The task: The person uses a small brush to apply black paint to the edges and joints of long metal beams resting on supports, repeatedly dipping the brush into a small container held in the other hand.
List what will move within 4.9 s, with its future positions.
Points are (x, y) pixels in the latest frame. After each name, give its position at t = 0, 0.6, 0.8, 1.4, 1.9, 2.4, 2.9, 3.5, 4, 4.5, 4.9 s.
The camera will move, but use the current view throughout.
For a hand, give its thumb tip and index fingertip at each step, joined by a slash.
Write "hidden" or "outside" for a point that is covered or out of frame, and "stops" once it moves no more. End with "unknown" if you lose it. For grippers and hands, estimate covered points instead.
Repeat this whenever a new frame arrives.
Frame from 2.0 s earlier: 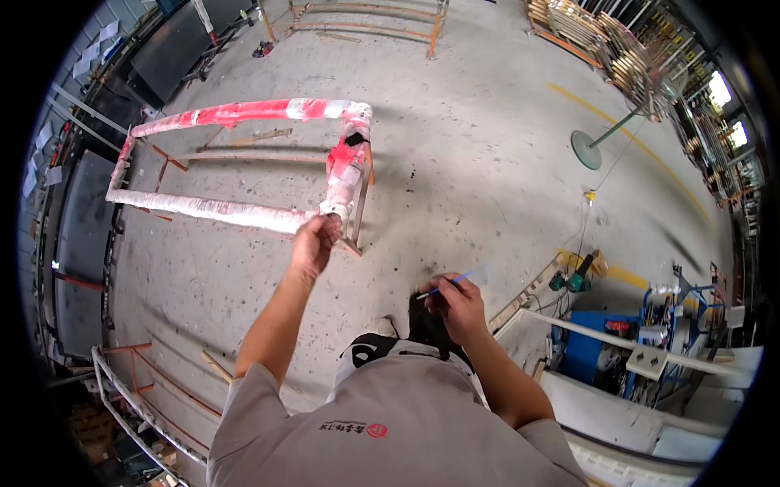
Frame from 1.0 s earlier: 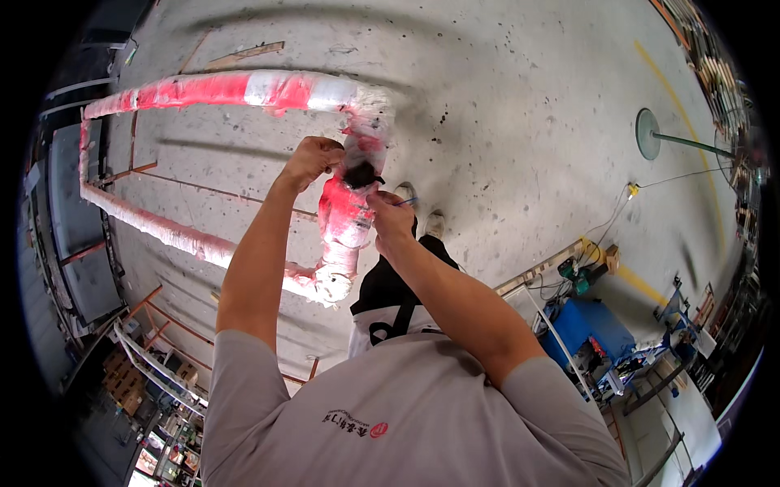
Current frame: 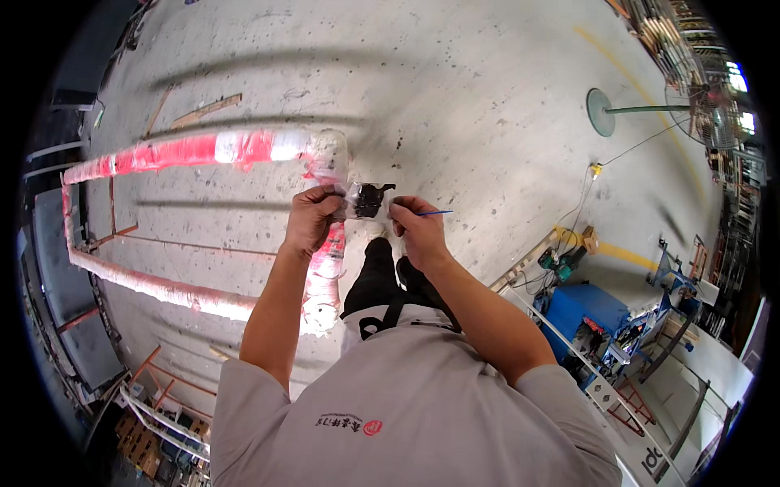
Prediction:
small blue paintbrush: (423, 214) (568, 129) (597, 97) (644, 23) outside outside hidden hidden hidden hidden hidden
clear plastic container of black paint: (368, 201) (520, 116) (576, 83) (613, 2) outside hidden hidden hidden hidden hidden hidden
left hand: (339, 198)/(342, 190) (472, 108)/(487, 100) (538, 72)/(549, 71) outside/(596, 3) outside outside unknown
right hand: (393, 209)/(392, 204) (534, 126)/(531, 124) (578, 91)/(573, 92) (635, 19)/(636, 17) outside outside unknown

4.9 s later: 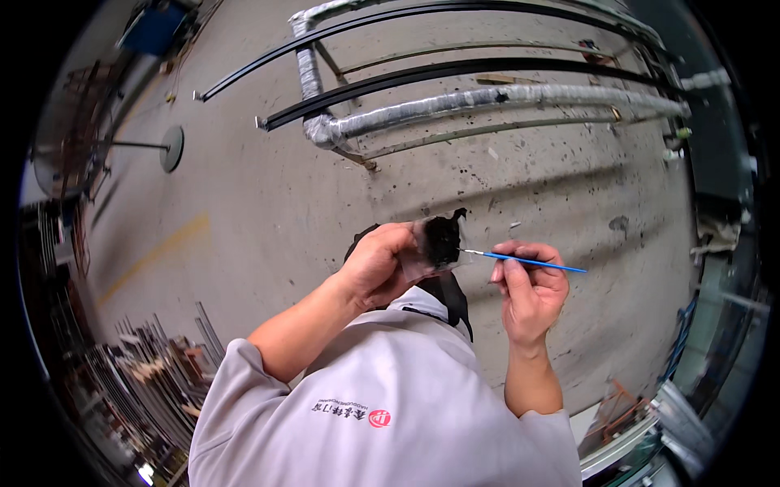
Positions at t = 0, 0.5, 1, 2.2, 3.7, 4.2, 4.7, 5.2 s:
small blue paintbrush: (523, 261) (455, 107) (448, 72) (628, 77) (672, 72) (659, 68) stops
clear plastic container of black paint: (436, 243) (389, 136) (389, 103) (550, 68) (659, 94) (676, 104) (686, 116) (687, 114)
left hand: (418, 244)/(444, 236) (371, 140)/(394, 133) (371, 106)/(393, 99) (538, 60)/(549, 67) (655, 90)/(655, 93) (678, 107)/(672, 101) (687, 122)/(681, 113) (688, 121)/(682, 113)
right hand: (514, 260)/(523, 251) (450, 110)/(453, 101) (445, 74)/(444, 73) (627, 76)/(630, 77) (669, 74)/(667, 71) (658, 71)/(656, 70) (657, 77)/(654, 76) (654, 76)/(653, 73)

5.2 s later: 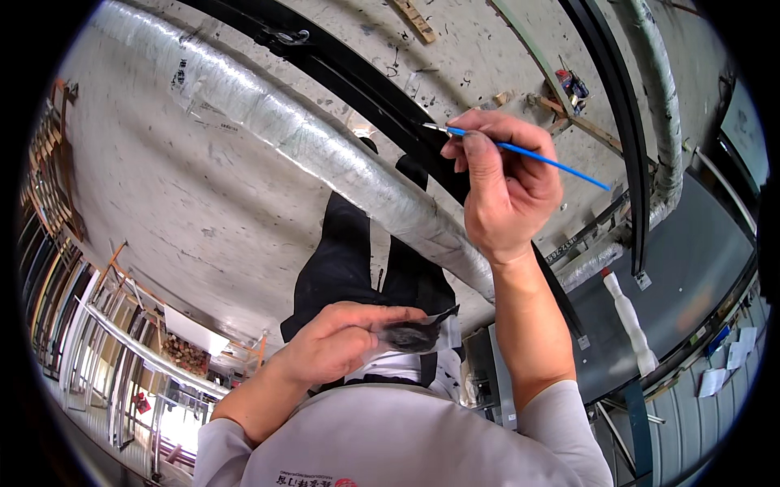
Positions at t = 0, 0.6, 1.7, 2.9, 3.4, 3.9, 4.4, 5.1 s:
small blue paintbrush: (514, 149) (503, 155) (503, 154) (502, 157) (507, 159) (505, 159) (508, 161) (514, 171)
right hand: (472, 137)/(484, 127) (456, 141)/(472, 130) (456, 140)/(472, 131) (449, 143)/(472, 135) (452, 144)/(474, 135) (452, 142)/(474, 136) (452, 143)/(474, 135) (461, 154)/(487, 149)

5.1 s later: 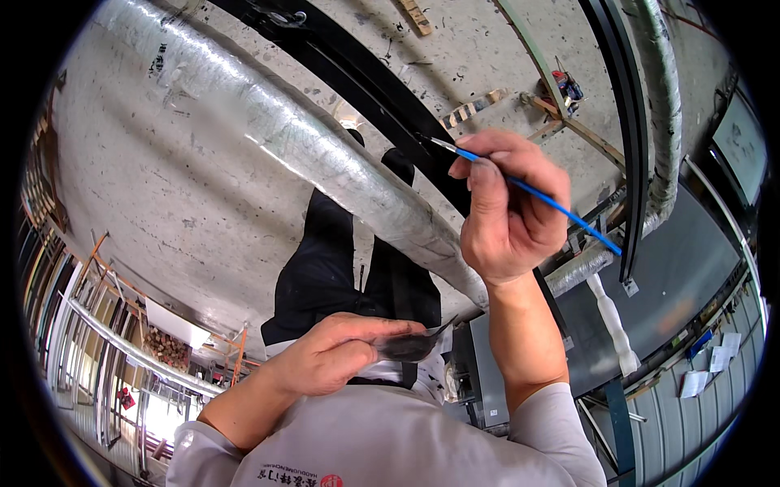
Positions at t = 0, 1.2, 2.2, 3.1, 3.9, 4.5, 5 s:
small blue paintbrush: (524, 186) (493, 234) (493, 227) (478, 216) (489, 227) (505, 245) (506, 255)
right hand: (467, 164)/(497, 161) (452, 198)/(471, 197) (447, 189)/(465, 183) (436, 178)/(446, 171) (458, 183)/(463, 182) (481, 208)/(492, 211) (480, 218)/(492, 221)

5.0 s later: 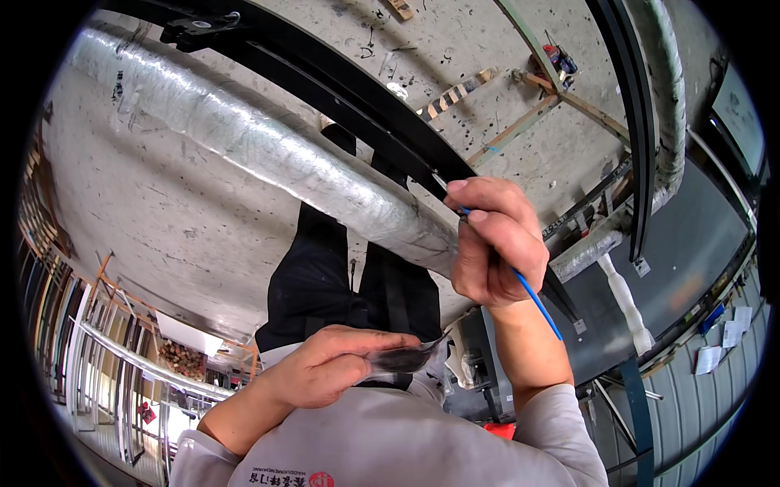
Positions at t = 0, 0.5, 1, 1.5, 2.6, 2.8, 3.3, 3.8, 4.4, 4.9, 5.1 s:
small blue paintbrush: (500, 251) (498, 249) (505, 250) (504, 251) (506, 255) (513, 262) (483, 373) (445, 355) (459, 357) (548, 324) (527, 261)
clear plastic container of black paint: (401, 359) (404, 361) (406, 362) (407, 362) (403, 358) (400, 345) (382, 277) (388, 277) (387, 277) (378, 275) (377, 283)
left hand: (360, 374)/(409, 342) (363, 375)/(413, 344) (365, 376)/(416, 344) (364, 378)/(415, 345) (366, 373)/(412, 342) (365, 361)/(405, 327) (348, 288)/(389, 252) (347, 294)/(392, 256) (346, 293)/(394, 258) (340, 292)/(386, 256) (341, 298)/(385, 261)
right hand: (469, 210)/(480, 214) (461, 209)/(475, 212) (472, 209)/(482, 212) (470, 209)/(482, 212) (472, 213)/(487, 217) (474, 223)/(491, 226) (441, 354)/(469, 352) (416, 335)/(421, 331) (412, 332)/(437, 327) (491, 292)/(532, 287) (490, 233)/(520, 229)

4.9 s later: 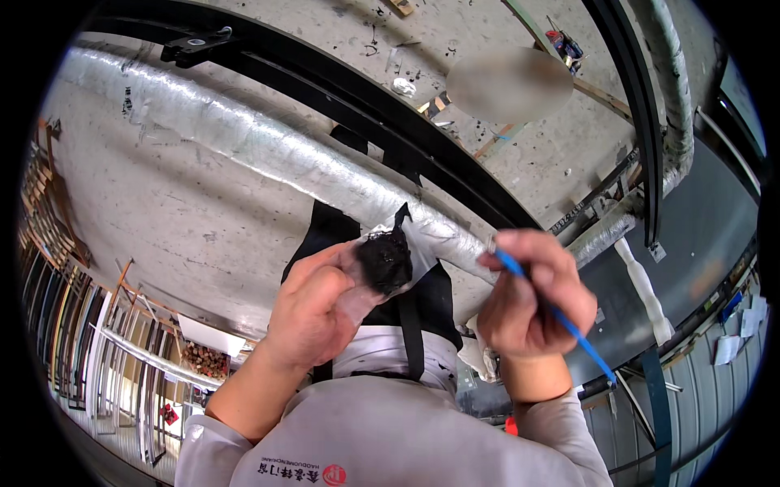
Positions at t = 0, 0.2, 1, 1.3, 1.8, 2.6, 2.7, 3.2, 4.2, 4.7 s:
small blue paintbrush: (551, 307) (528, 243) (495, 241) (496, 245) (497, 246) (497, 247) (500, 248) (503, 252) stops
clear plastic container of black paint: (384, 263) (384, 271) (386, 279) (386, 281) (386, 284) (387, 286) stops
left hand: (347, 280)/(391, 244) (349, 286)/(391, 249) (349, 296)/(392, 257) unknown
right hand: (493, 275)/(532, 269) (490, 216)/(517, 210) (465, 203)/(474, 204) (458, 206)/(473, 205) unknown

